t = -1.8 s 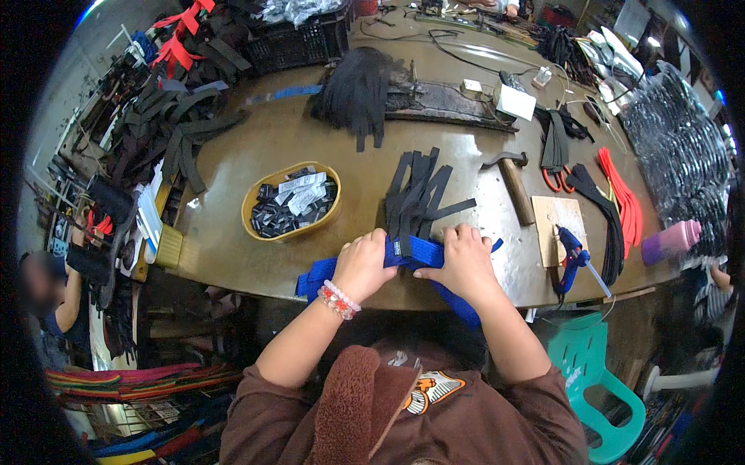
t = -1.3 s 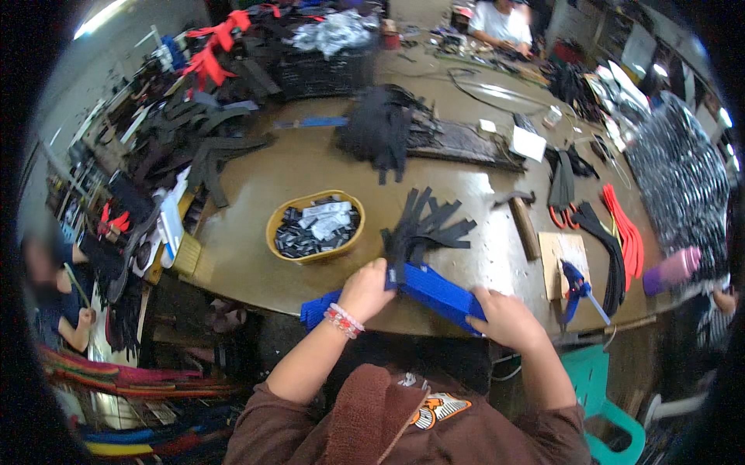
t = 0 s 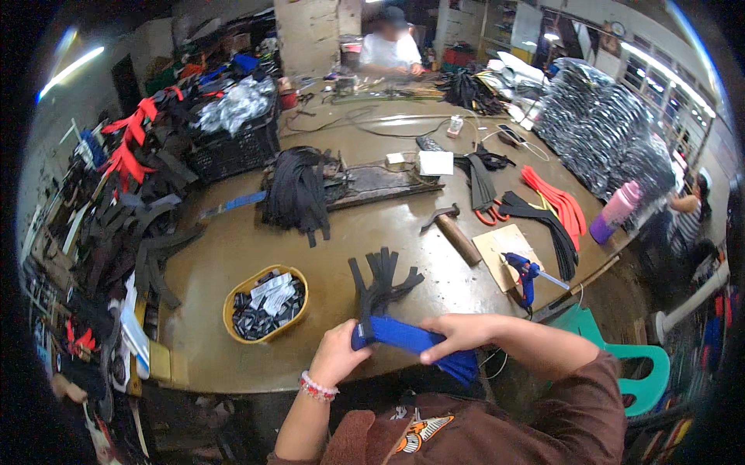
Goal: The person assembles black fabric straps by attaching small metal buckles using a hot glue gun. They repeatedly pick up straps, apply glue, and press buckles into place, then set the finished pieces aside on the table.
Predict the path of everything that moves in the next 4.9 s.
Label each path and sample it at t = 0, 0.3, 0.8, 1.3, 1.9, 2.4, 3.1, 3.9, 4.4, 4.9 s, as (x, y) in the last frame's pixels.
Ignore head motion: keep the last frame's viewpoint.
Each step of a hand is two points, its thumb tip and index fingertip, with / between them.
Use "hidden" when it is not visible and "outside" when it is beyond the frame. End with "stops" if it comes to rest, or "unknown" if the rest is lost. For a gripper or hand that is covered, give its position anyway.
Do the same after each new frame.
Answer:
bundle of blue straps with black strips: (372, 330) (433, 226) (475, 97) (474, 155) stops
bundle of wide black V-shaped straps: (547, 217) (547, 217) (547, 217) (547, 217) (547, 217) (551, 219) (434, 175) (430, 190) stops
narrow black strip: hidden hidden hidden hidden hidden hidden hidden (324, 217) (404, 317) (395, 322)
left hand: (378, 347)/(360, 332) (380, 336)/(368, 321) (354, 333)/(352, 333) (338, 330)/(339, 331) (336, 325)/(336, 325) (343, 322)/(343, 322) (355, 321)/(356, 322) (358, 320)/(358, 321) (361, 277)/(365, 276) (375, 249)/(385, 248)
right hand: (417, 359)/(414, 341) (476, 232)/(467, 235) (487, 128)/(486, 126) (525, 164)/(534, 172) (544, 244)/(558, 239) (546, 237)/(558, 235) (449, 195)/(450, 174) (332, 225)/(327, 221) (434, 395)/(421, 388) (432, 404)/(423, 398)

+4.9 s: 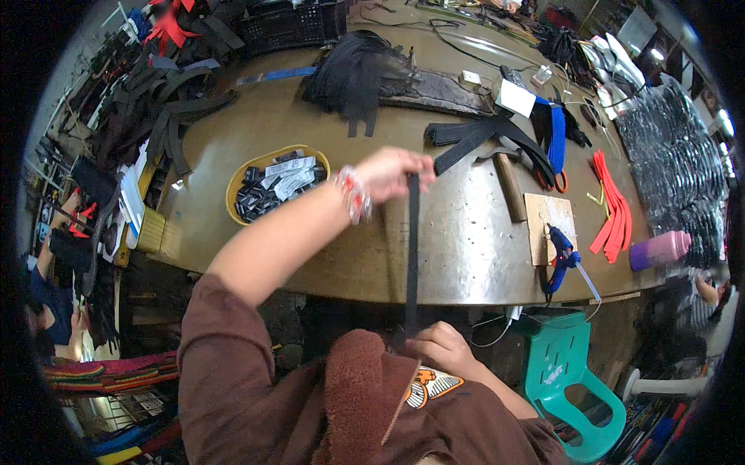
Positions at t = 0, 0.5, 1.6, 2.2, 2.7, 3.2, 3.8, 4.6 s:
narrow black strip: (413, 250) (410, 212) (412, 204) stops
blue hot glue gun: (562, 249) (562, 249) (459, 223) (562, 250) (565, 249) (565, 249) (565, 249) (513, 210)
wide black V-shaped strap: hidden hidden hidden hidden hidden (467, 176) (410, 217) (409, 216)
left hand: (420, 162)/(430, 164) (410, 251)/(413, 209) (421, 257)/(413, 191) (411, 255)/(408, 186) (401, 224)/(393, 174) (408, 193)/(403, 147) (395, 222)/(393, 214) (396, 223)/(405, 198)
right hand: (415, 354)/(409, 345) (398, 312)/(402, 302) (452, 243)/(467, 228) (553, 252)/(563, 252) (507, 137)/(512, 129) (473, 214)/(474, 204) (423, 227)/(420, 217) (512, 230)/(526, 220)

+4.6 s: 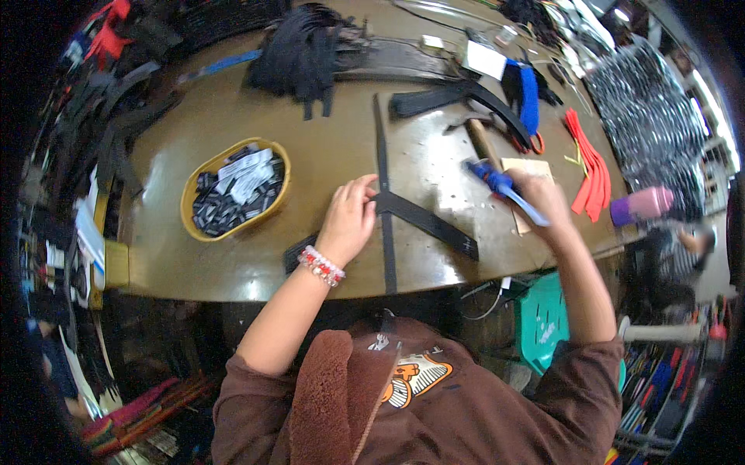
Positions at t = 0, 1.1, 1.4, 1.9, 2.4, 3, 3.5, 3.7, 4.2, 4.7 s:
blue hot glue gun: (494, 179) (544, 212) stops
small folded black label: hidden hidden hidden (221, 187) (283, 183) (371, 174) (384, 188) (384, 197) (404, 180) (411, 185)
left hand: (368, 206)/(375, 178) (284, 169)/(288, 164) (207, 190)/(201, 190) (223, 185)/(213, 191) (277, 183)/(270, 176) (373, 177)/(371, 172) (379, 189)/(385, 182) (373, 205)/(369, 202) (354, 170)/(351, 158) (360, 180)/(354, 176)
right hand: (494, 200)/(507, 187) (531, 230)/(549, 225) (503, 251)/(513, 238) (458, 225)/(457, 221) (307, 160)/(296, 162) (387, 163)/(391, 158) (389, 189)/(386, 181) (391, 200)/(385, 198) (408, 178)/(403, 166) (414, 182)/(412, 184)

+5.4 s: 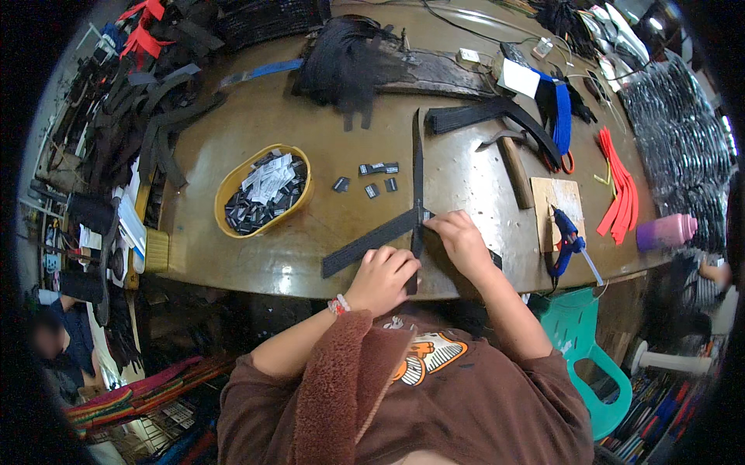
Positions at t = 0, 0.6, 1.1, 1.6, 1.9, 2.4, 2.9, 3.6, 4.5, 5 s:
narrow black strip: (418, 209) (420, 192) (419, 193) (420, 191) (455, 223) (454, 219) (439, 227) (434, 226) (415, 275) (415, 275)
wide black V-shaped strap: (417, 216) (417, 216) (417, 216) (422, 221) (453, 244) (449, 240) (433, 198) (432, 214) stops
hammer with wooden handle: (514, 170) (514, 170) (514, 170) (507, 163) (523, 166) (469, 274) (515, 188) (516, 198) stops
small folded black label: (426, 216) (422, 219) (420, 218) (424, 222) (459, 243) hidden hidden hidden hidden hidden
white and black label: hidden hidden hidden hidden hidden hidden hidden hidden (258, 169) (362, 193)
left hand: (410, 287)/(417, 266) (418, 200)/(403, 197) (420, 201)/(403, 196) (426, 202)/(410, 175) (462, 301)/(467, 260) (454, 300)/(457, 259) (395, 188)/(405, 189) (422, 211)/(428, 201) (250, 174)/(251, 170) (346, 191)/(344, 180)
right hand: (440, 230)/(430, 218) (436, 242)/(425, 228) (434, 242)/(426, 229) (496, 153)/(502, 133) (517, 178)/(522, 147) (464, 291)/(470, 260) (512, 203)/(511, 178) (449, 242)/(440, 231) (449, 231)/(439, 212) (398, 214)/(388, 196)

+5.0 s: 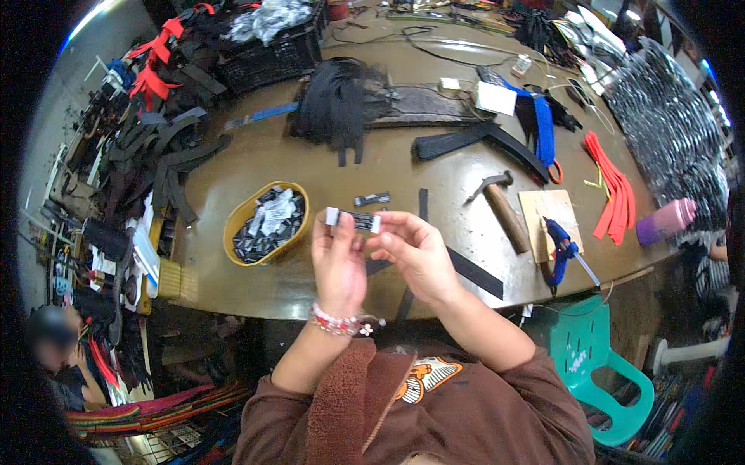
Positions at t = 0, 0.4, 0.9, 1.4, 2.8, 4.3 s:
narrow black strip: (407, 300) (407, 300) (407, 300) (407, 300) (407, 300) (422, 261)
white and black label: (353, 220) (434, 262) (431, 259) (411, 246) (447, 265) (422, 241)
left hand: (339, 219)/(336, 210) (426, 271)/(426, 245) (420, 265)/(425, 250) (397, 246)/(401, 242) (435, 265)/(439, 261) (407, 261)/(418, 247)
right hand: (385, 236)/(376, 221) (429, 255)/(431, 249) (431, 264)/(428, 255) (546, 255)/(562, 248) (547, 270)/(563, 270) (435, 255)/(418, 250)

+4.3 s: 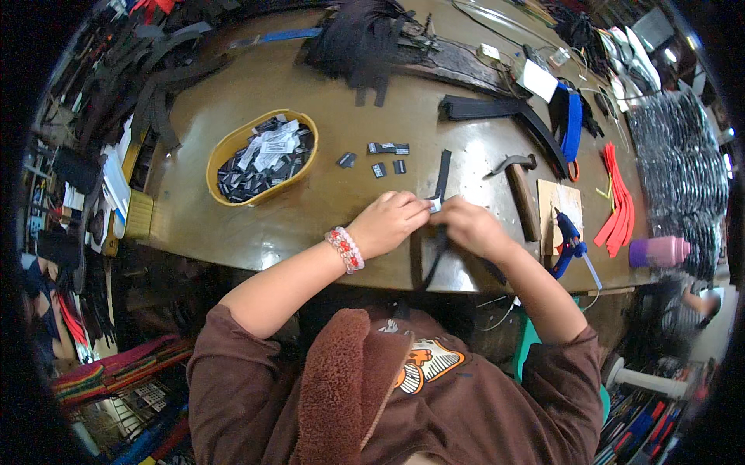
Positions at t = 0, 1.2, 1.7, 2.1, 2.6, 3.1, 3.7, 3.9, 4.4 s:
narrow black strip: (441, 230) (439, 196) (422, 214) (182, 116) (191, 122) stops
blue hot glue gun: (569, 238) (569, 238) (569, 238) (569, 238) (569, 238) (569, 238) (569, 238) (569, 238) (584, 222)
wide black V-shaped strap: (440, 214) (440, 214) (428, 257) (191, 132) (198, 136) stops
hammer with wooden handle: (523, 198) (482, 240) (523, 185) (516, 189) stops
white and black label: (434, 206) (424, 223) hidden hidden hidden hidden hidden hidden hidden
narrow black strip: hidden hidden hidden hidden (369, 67) (429, 174) (420, 188) stops
left hand: (412, 224)/(428, 211) (412, 250)/(419, 233) (411, 257)/(415, 250) (168, 145)/(180, 134) (383, 95)/(366, 82) (435, 165)/(443, 167) (413, 218)/(418, 180) (416, 225)/(417, 182) (419, 224)/(418, 183)
right hand: (445, 224)/(430, 215) (467, 264)/(470, 229) (516, 200)/(529, 179) (513, 205)/(526, 187) (512, 205)/(525, 186) (441, 273)/(435, 256) (406, 298)/(408, 287) (418, 301)/(423, 287) (574, 224)/(586, 222)

